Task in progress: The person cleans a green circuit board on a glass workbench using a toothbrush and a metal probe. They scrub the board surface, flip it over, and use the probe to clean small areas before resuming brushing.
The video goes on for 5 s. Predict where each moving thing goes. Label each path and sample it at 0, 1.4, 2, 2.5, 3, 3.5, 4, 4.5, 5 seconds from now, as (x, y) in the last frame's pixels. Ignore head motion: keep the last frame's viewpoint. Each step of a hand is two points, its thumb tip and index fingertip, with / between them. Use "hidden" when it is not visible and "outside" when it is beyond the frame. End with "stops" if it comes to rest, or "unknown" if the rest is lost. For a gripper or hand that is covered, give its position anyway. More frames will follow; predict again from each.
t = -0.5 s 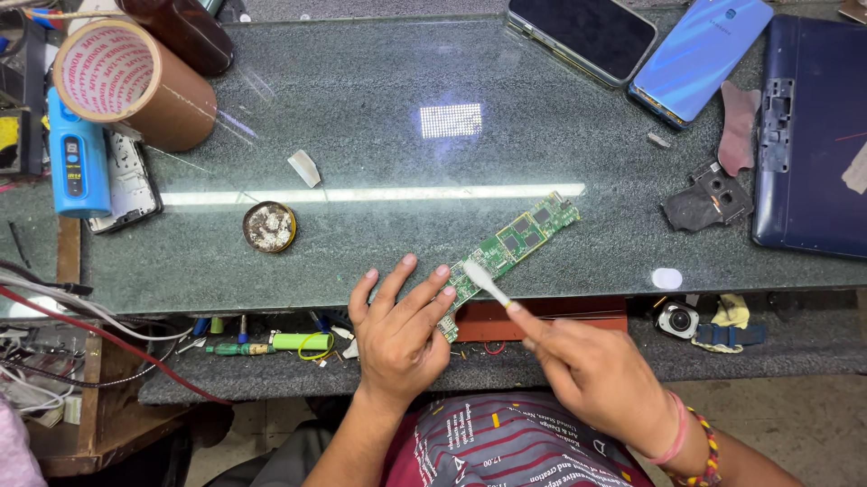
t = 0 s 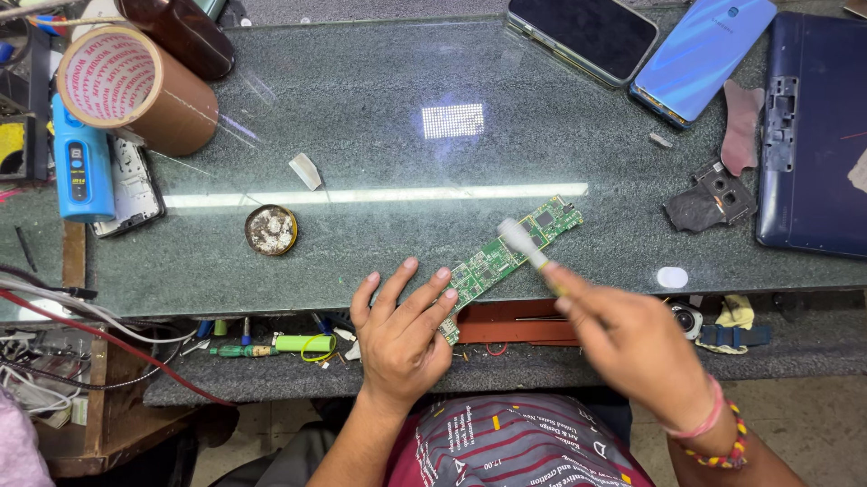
white and yellow toothbrush: (553, 279) (538, 287) (544, 283) (510, 324) (539, 290) (528, 310) (556, 264) (551, 299) (561, 279)
left hand: (431, 315)/(453, 294) (432, 312)/(451, 297) (431, 313)/(451, 298) (434, 313)/(452, 298) (431, 313)/(451, 299) (434, 315)/(451, 300) (478, 336)/(480, 316) (476, 329)/(478, 311) (476, 329)/(476, 310)
right hand: (562, 317)/(545, 276) (551, 331)/(528, 294) (551, 327)/(533, 286) (535, 349)/(508, 304) (546, 334)/(525, 289) (549, 339)/(523, 292) (560, 293)/(548, 255) (574, 329)/(544, 286) (578, 317)/(550, 276)

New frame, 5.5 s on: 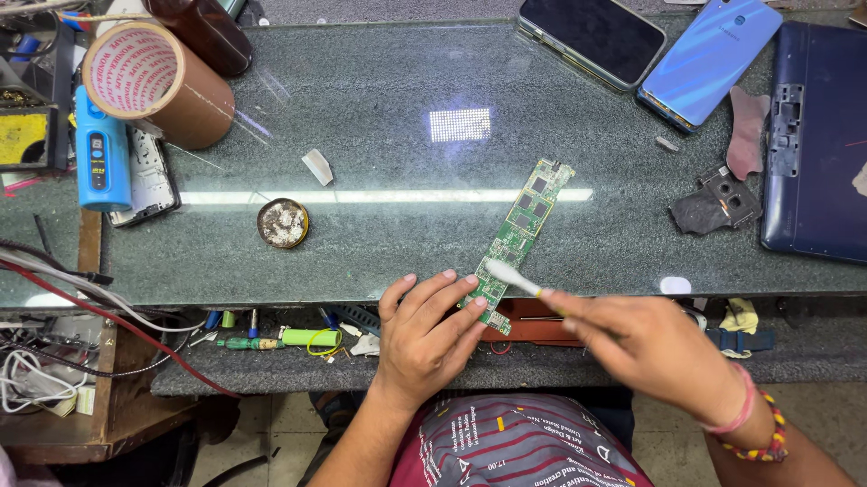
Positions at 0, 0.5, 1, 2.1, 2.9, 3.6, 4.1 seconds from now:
green circuit board: (518, 239) (504, 231) (500, 225) (514, 219) stops
white and yellow toothbrush: (553, 296) (594, 265) (607, 253) (536, 346) stops
metal tweezers probe: (547, 318) (547, 318) (547, 318) (547, 318) (550, 321) (475, 290) (465, 287)
left hand: (480, 323)/(481, 304) (461, 300)/(457, 283) (448, 273)/(424, 239) (472, 289)/(418, 225) (473, 288)/(446, 247) stops
right hand: (571, 336)/(545, 296) (598, 300)/(596, 249) (612, 291)/(616, 240) (592, 327)/(588, 308) (585, 346)/(575, 314) (491, 300)/(506, 287) (489, 299)/(503, 291)

